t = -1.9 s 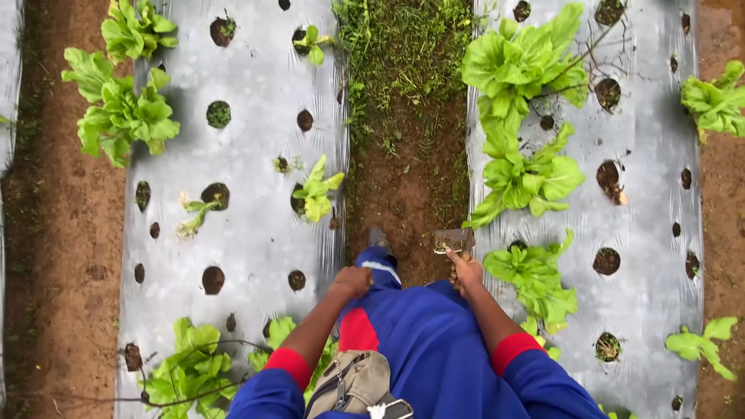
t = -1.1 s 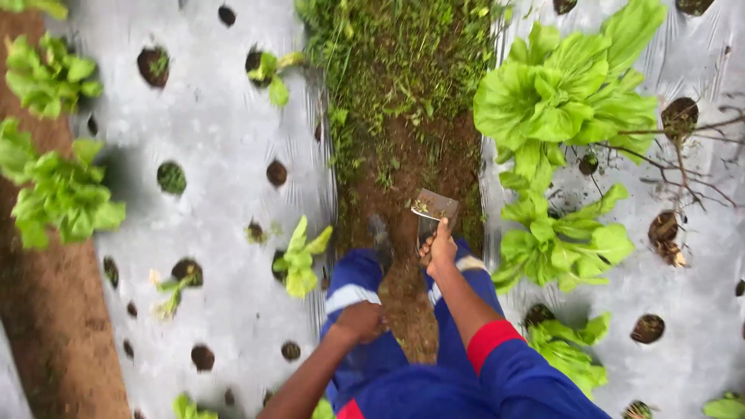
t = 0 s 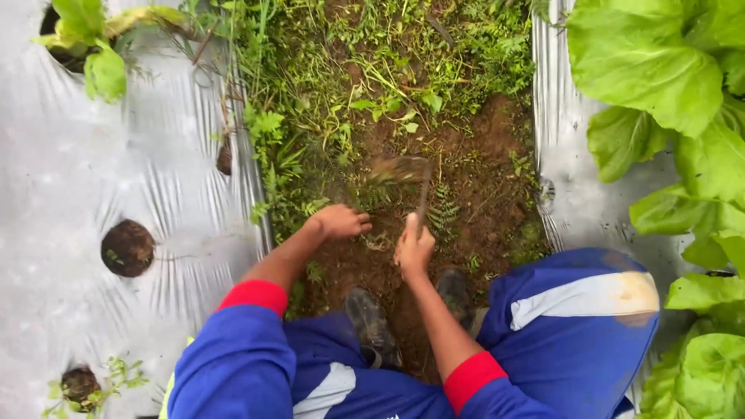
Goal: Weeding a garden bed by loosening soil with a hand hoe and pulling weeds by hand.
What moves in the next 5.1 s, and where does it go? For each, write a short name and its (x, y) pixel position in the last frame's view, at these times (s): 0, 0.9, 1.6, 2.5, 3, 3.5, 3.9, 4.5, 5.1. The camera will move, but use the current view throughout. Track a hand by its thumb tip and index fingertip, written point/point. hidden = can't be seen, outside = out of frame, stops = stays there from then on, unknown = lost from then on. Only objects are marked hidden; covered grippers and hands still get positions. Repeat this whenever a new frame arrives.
hand hoe with wooden handle: (420, 198) (421, 166) (448, 242) (491, 199) (427, 179) (438, 182) (437, 86) (453, 156) (448, 172)
bunch of green weeds: (390, 107) (390, 107) (390, 107) (390, 107) (390, 107) (390, 107) (390, 107) (390, 107) (400, 93)
left hand: (352, 230)/(364, 228) (368, 220)/(381, 168) (390, 211)/(386, 161) (417, 221)/(418, 224) (367, 212)/(363, 174) (359, 211)/(379, 169) (357, 201)/(360, 175) (379, 136)/(357, 99) (398, 95)/(402, 94)
right hand: (412, 216)/(404, 237) (423, 173)/(401, 196) (432, 241)/(412, 254) (472, 204)/(455, 218) (412, 192)/(409, 208) (417, 194)/(422, 197) (424, 94)/(423, 102) (427, 170)/(430, 175) (431, 188)/(427, 199)

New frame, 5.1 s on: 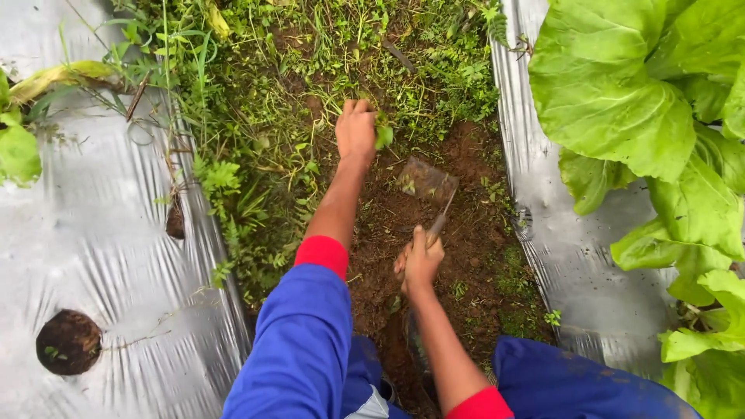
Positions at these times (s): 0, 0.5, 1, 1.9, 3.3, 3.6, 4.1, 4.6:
hand hoe with wooden handle: (435, 211) (426, 154) (418, 143) (395, 154) (351, 139) (380, 109) (361, 171) (348, 144)
bunch of green weeds: (375, 125) (351, 125) (352, 120) (352, 136) (333, 163) (338, 165) (332, 171) (322, 203)
left hand: (373, 126)/(376, 124) (367, 142)/(367, 140) (365, 141)/(368, 138) (348, 153)/(356, 153) (324, 179)/(325, 173) (328, 181)/(330, 177) (331, 192)/(328, 197) (312, 213)/(318, 207)
right hand: (419, 229)/(416, 240) (408, 169)/(409, 176) (402, 160)/(404, 167) (384, 173)/(383, 184) (355, 173)/(353, 175) (371, 135)/(369, 134) (356, 203)/(353, 207) (348, 173)/(345, 174)

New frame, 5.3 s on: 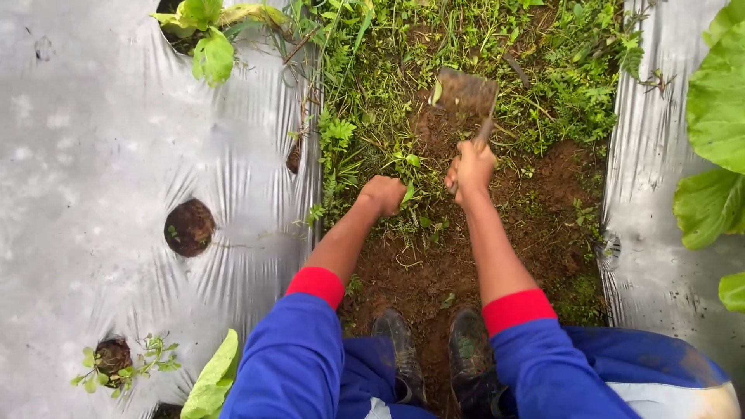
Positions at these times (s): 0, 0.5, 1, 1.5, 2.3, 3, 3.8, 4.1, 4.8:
hand hoe with wooden handle: (478, 115) (419, 63) (451, 141) (395, 118) (451, 123) (452, 156) (428, 149) (443, 185) (450, 195)
bunch of green weeds: (407, 190) (402, 194) (408, 197) (412, 213) (406, 185) (404, 184) (400, 198) (408, 199) (409, 197)
left hand: (391, 208)/(389, 207) (396, 212)/(391, 210) (393, 210)/(388, 208) (403, 225)/(396, 205) (436, 236)/(429, 197) (431, 234)/(428, 189) (407, 237)/(425, 200) (413, 239)/(431, 198) (433, 233)/(428, 194)
right hand: (461, 144)/(460, 144) (413, 90)/(414, 90) (445, 175)/(443, 178) (411, 145)/(415, 149) (460, 159)/(465, 159) (458, 187)/(462, 190) (443, 182)/(442, 186) (455, 217)/(458, 219) (451, 229)/(449, 232)

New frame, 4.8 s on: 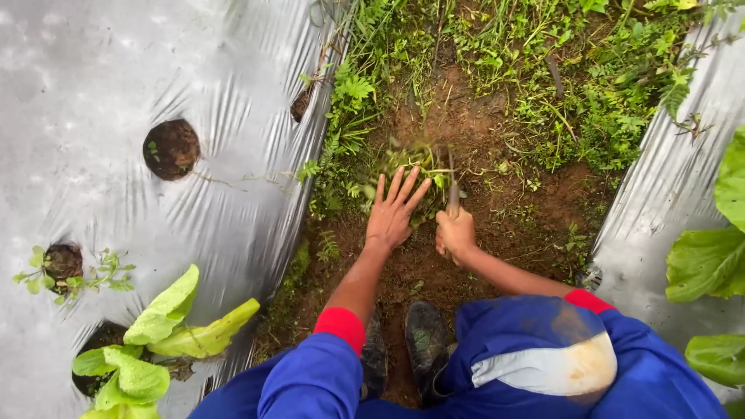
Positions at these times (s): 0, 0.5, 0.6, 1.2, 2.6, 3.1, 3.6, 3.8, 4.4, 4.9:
hand hoe with wooden handle: (449, 186) (436, 131) (416, 122) (404, 151) (462, 132) (476, 205) (468, 151) (468, 140) stops
bunch of green weeds: (407, 177) (400, 196) (400, 200) (408, 205) (420, 205) (424, 202) (422, 166) stops
left hand: (421, 220)/(427, 180) (416, 239)/(428, 189) (422, 245)/(431, 193) (456, 244)/(444, 195) (440, 240)/(460, 201) (426, 221)/(465, 203) (436, 191)/(451, 152) (408, 148)/(419, 131) (307, 144)/(307, 135) (356, 130)/(357, 122)
right hand: (441, 220)/(438, 222) (439, 165)/(438, 168) (426, 158)/(425, 160) (434, 173)/(437, 176) (459, 162)/(461, 165) (460, 238)/(465, 237) (454, 162)/(467, 168) (463, 128)/(480, 113) (308, 228)/(313, 239) (368, 202)/(357, 218)

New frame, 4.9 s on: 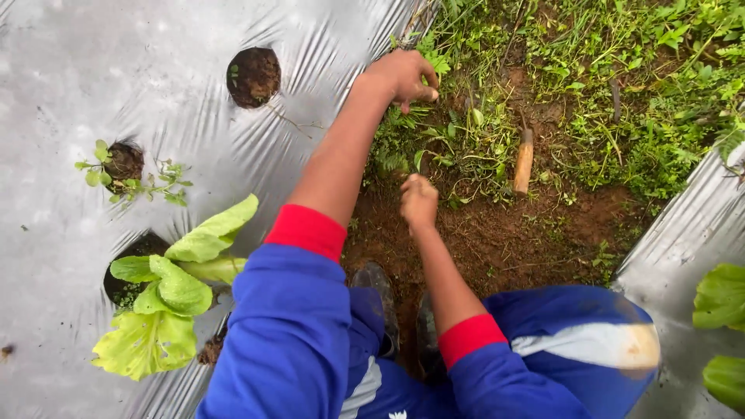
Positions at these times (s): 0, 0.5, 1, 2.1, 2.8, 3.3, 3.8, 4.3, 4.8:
left hand: (438, 97)/(436, 90) (433, 84)/(430, 73) (434, 90)/(430, 75) (416, 96)/(415, 88) (423, 90)/(417, 86) (420, 82)/(416, 80) (419, 83)/(413, 76) (418, 85)/(413, 80) (418, 89)/(412, 79)
right hand: (417, 175)/(403, 188) (358, 178)/(385, 156) (402, 200)/(391, 200) (368, 152)/(379, 177) (405, 149)/(409, 151) (398, 140)/(394, 149) (380, 126)/(381, 131) (373, 160)/(392, 135) (383, 156)/(383, 154)

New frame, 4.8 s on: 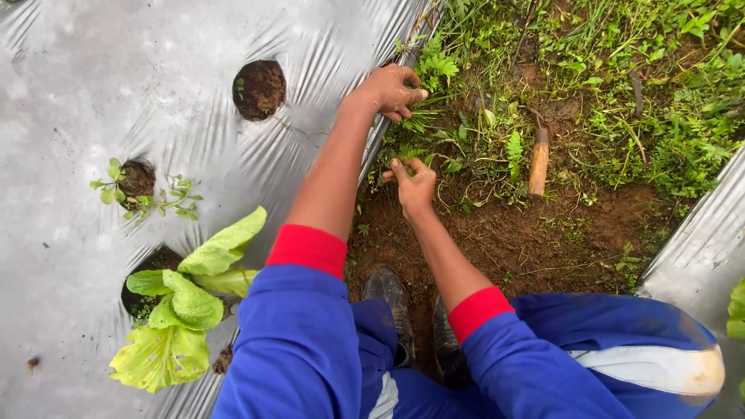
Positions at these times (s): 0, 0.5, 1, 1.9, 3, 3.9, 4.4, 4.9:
left hand: (426, 95)/(420, 85) (424, 96)/(418, 84) (424, 94)/(417, 84) (422, 96)/(415, 84) (422, 102)/(415, 87) (426, 105)/(418, 94) (423, 106)/(416, 93) (420, 108)/(416, 101)
right hand: (392, 163)/(392, 162) (375, 165)/(381, 173) (409, 181)/(404, 184) (381, 172)/(398, 146) (427, 181)/(426, 172) (395, 205)/(392, 202) (404, 173)/(395, 166) (459, 141)/(463, 141)

